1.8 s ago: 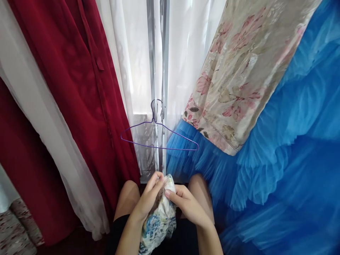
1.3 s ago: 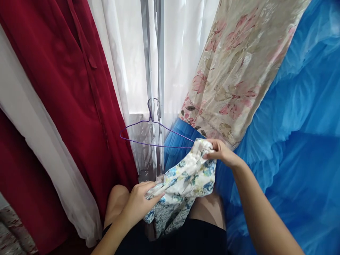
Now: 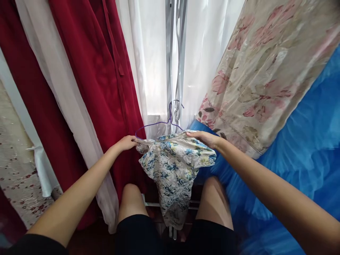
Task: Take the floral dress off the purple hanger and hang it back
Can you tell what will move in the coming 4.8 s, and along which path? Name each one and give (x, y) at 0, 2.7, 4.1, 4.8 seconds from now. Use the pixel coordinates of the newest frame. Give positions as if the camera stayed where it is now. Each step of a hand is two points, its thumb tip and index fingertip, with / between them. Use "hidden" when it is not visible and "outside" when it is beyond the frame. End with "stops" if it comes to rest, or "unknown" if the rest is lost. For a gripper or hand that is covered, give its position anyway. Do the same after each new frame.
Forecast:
white and blue floral dress: (174, 170) (174, 181) (172, 174) (178, 168)
purple wire hanger: (169, 131) (180, 137) (182, 125) (182, 125)
left hand: (140, 144)/(138, 144) (159, 191)/(155, 179) unknown
right hand: (185, 134)/(181, 137) (217, 157)/(219, 139) (184, 176)/(187, 185) (186, 166)/(187, 175)

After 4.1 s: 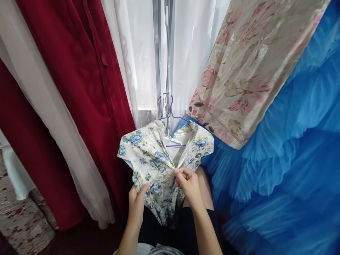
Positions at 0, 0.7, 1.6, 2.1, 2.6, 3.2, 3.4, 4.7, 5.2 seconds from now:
white and blue floral dress: (162, 169) (168, 162) (165, 164) (168, 166) (179, 173) (169, 170) (169, 167) (172, 199) (193, 218)
right hand: (174, 170)/(177, 178) (175, 159)/(177, 168) (181, 132)/(181, 137) (178, 133)/(177, 139) (182, 132)/(182, 138) (178, 131)/(178, 137) (175, 137)/(177, 143) (182, 175)/(168, 180) (207, 203)/(205, 199)

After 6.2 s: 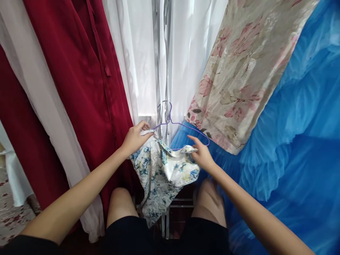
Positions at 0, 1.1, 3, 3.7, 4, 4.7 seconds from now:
white and blue floral dress: (162, 174) (163, 173) (148, 176) (160, 169) (162, 174) (160, 165)
left hand: (153, 134)/(151, 131) (129, 136)/(129, 137) (136, 188)/(144, 181) (167, 191)/(166, 179) (151, 181)/(146, 177) (175, 185)/(175, 188)
right hand: (192, 152)/(188, 140) (199, 139)/(195, 147) (162, 180)/(165, 190) (180, 184)/(180, 191) unknown

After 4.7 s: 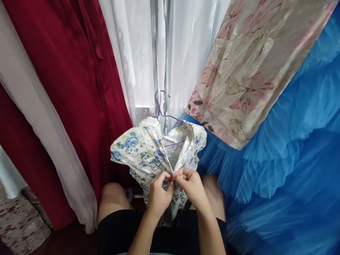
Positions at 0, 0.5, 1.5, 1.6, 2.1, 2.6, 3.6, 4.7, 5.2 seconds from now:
white and blue floral dress: (158, 159) (161, 169) (161, 179) (165, 180) (188, 210) (200, 231) (173, 163) (158, 165) (154, 170)
purple wire hanger: (164, 126) (164, 126) (164, 126) (164, 126) (164, 126) (164, 126) (164, 126) (156, 124) (152, 122)
left hand: (174, 180)/(174, 183) (158, 167)/(157, 164) (125, 162)/(126, 165) (136, 163)/(138, 164) (180, 191)/(183, 188) (190, 216)/(194, 210) (135, 160)/(137, 158) (121, 120)/(125, 119) (132, 119)/(126, 128)
right hand: (174, 174)/(176, 179) (162, 131)/(162, 135) (173, 168)/(172, 172) (180, 168)/(179, 168) (194, 179)/(187, 183) (199, 203)/(196, 213) (181, 124)/(184, 127) (177, 129)/(172, 134) (196, 135)/(191, 136)

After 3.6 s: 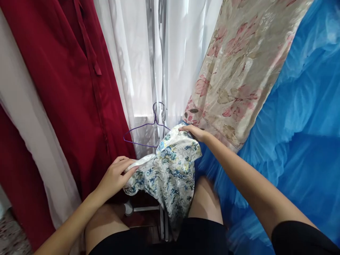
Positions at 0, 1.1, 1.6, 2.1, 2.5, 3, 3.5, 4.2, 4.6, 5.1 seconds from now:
white and blue floral dress: (173, 170) (158, 173) (154, 178) (131, 194) (97, 218) (102, 213) (156, 168) (153, 172) (159, 178) (162, 179)
purple wire hanger: (155, 135) (155, 133) (151, 132) (138, 141) (119, 154) (135, 164) (183, 129) (166, 130) (165, 136) (165, 136)
left hand: (135, 169)/(137, 167) (120, 130)/(125, 129) (132, 129)/(126, 138) unknown
right hand: (178, 132)/(181, 134) (175, 136)/(170, 142) (193, 142)/(188, 143) (165, 186)/(150, 161) (161, 178)/(159, 144) (170, 178)/(166, 153) (200, 151)/(202, 129) (189, 150)/(187, 127) (180, 182)/(177, 165) (179, 183)/(179, 195)

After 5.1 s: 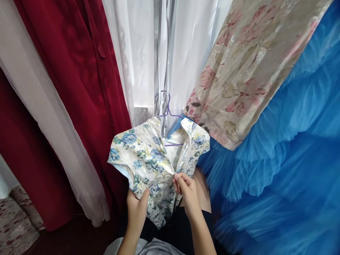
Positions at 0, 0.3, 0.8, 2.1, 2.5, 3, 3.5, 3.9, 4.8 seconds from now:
white and blue floral dress: (158, 169) (164, 161) (162, 158) (170, 160) (181, 161) (183, 195) (175, 210) (153, 171) (162, 171)
left hand: (148, 188)/(140, 179) (167, 184)/(167, 179) (173, 191)/(177, 193) (134, 152)/(132, 154) (162, 159)/(165, 159) (176, 180)/(188, 179) unknown
right hand: (175, 173)/(175, 185) (169, 179)/(167, 189) (173, 123)/(172, 131) (179, 162)/(179, 166) (192, 167)/(188, 165) (183, 207)/(172, 195) (189, 206)/(189, 207) (177, 139)/(177, 138) (187, 152)/(192, 138)

